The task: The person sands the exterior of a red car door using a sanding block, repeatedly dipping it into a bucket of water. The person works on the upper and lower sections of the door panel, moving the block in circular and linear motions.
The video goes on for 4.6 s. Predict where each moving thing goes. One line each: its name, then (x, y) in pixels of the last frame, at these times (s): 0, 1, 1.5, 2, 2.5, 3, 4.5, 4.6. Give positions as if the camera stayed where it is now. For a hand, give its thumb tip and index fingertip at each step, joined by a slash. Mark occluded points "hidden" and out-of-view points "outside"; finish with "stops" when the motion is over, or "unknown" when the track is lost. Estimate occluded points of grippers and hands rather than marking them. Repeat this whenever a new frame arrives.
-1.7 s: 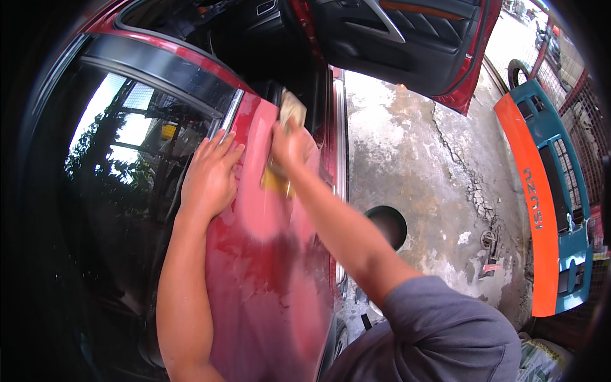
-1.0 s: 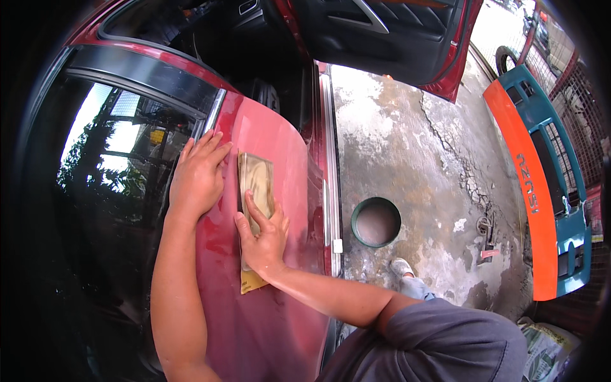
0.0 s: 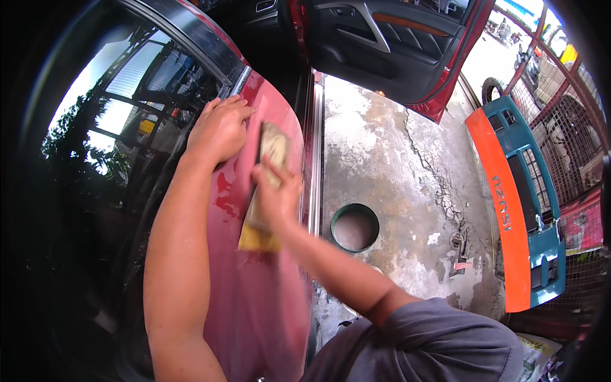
sanding block with sandpaper: (266, 186) (275, 161) (273, 151) (264, 177) (287, 147) (279, 133) (260, 120) (292, 136)
left hand: (238, 121)/(249, 108) (236, 124)/(247, 110) (232, 124)/(246, 107) (233, 122)/(247, 101) (236, 121)/(246, 100) (234, 124)/(238, 103) (231, 131)/(232, 107) (231, 128)/(233, 105)
right hand: (257, 165)/(266, 154) (260, 150)/(267, 141) (258, 142)/(268, 135) (252, 163)/(258, 151) (278, 135)/(285, 129) (274, 118)/(281, 114) (261, 107)/(277, 100) (284, 120)/(292, 118)

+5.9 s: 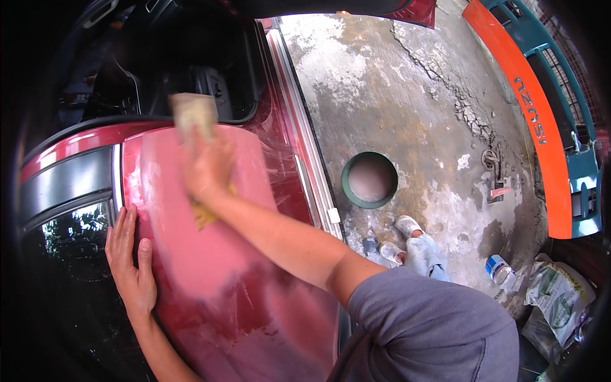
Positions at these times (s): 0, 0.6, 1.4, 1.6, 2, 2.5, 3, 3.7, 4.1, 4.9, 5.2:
sanding block with sandpaper: (200, 155) (186, 136) (210, 141) (205, 199) (199, 193) (207, 154) (202, 134) (194, 234) (195, 201) (228, 144) (222, 233)
right hand: (185, 151)/(198, 128) (170, 140)/(184, 118) (191, 147)/(204, 125) (192, 191)/(199, 162) (187, 183)/(195, 155) (187, 162)/(198, 136) (182, 136)/(196, 113) (177, 231)/(180, 199) (174, 194)/(188, 164) (208, 150)/(218, 129) (227, 261)/(220, 230)

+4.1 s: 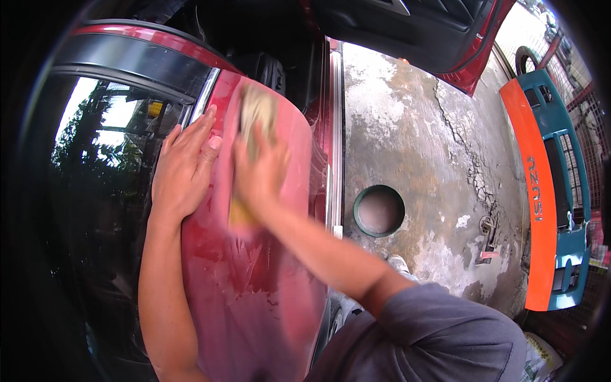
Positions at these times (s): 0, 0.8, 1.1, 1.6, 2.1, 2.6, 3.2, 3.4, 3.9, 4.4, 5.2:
sanding block with sandpaper: (252, 153) (293, 123) (262, 192) (320, 155) (333, 187) (289, 211) (365, 220) (376, 219) (364, 239) (378, 246) (415, 216)
left hand: (216, 139)/(212, 113) (210, 144)/(206, 119) (207, 151)/(203, 126) (208, 157)/(205, 133) (346, 199)/(325, 172) (268, 217)/(257, 191) (283, 139)/(270, 102) (286, 176)/(274, 136) (279, 278)/(263, 232) (286, 152)/(281, 115) (381, 233)/(378, 234)
right hand: (239, 137)/(260, 120) (276, 119)/(289, 108) (255, 219)/(262, 188) (334, 144)/(336, 134) (352, 192)/(334, 177) (284, 208)/(291, 190) (364, 213)/(367, 206) (377, 211)/(378, 208) (366, 229)/(368, 225) (373, 238)/(381, 234) (415, 216)/(415, 211)

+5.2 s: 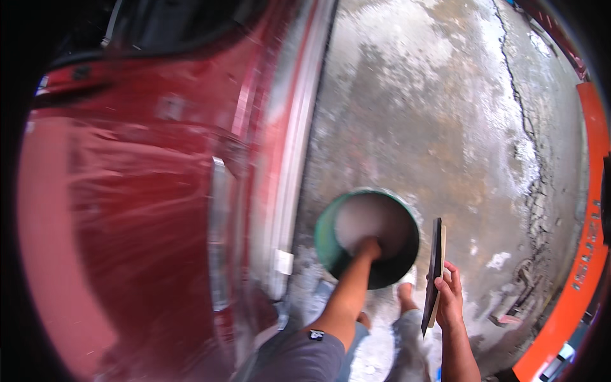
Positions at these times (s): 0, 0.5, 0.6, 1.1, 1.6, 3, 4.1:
sanding block with sandpaper: (434, 275) (434, 291) (416, 299) (410, 319) (413, 333) (353, 350) hidden
left hand: (376, 248)/(371, 246) (188, 303)/(197, 323) unknown
right hand: (432, 279)/(438, 262) (440, 289)/(443, 274) (422, 297)/(425, 278) (403, 320)/(410, 286) (409, 334)/(420, 303) (359, 347)/(364, 321) (80, 355)/(66, 341)

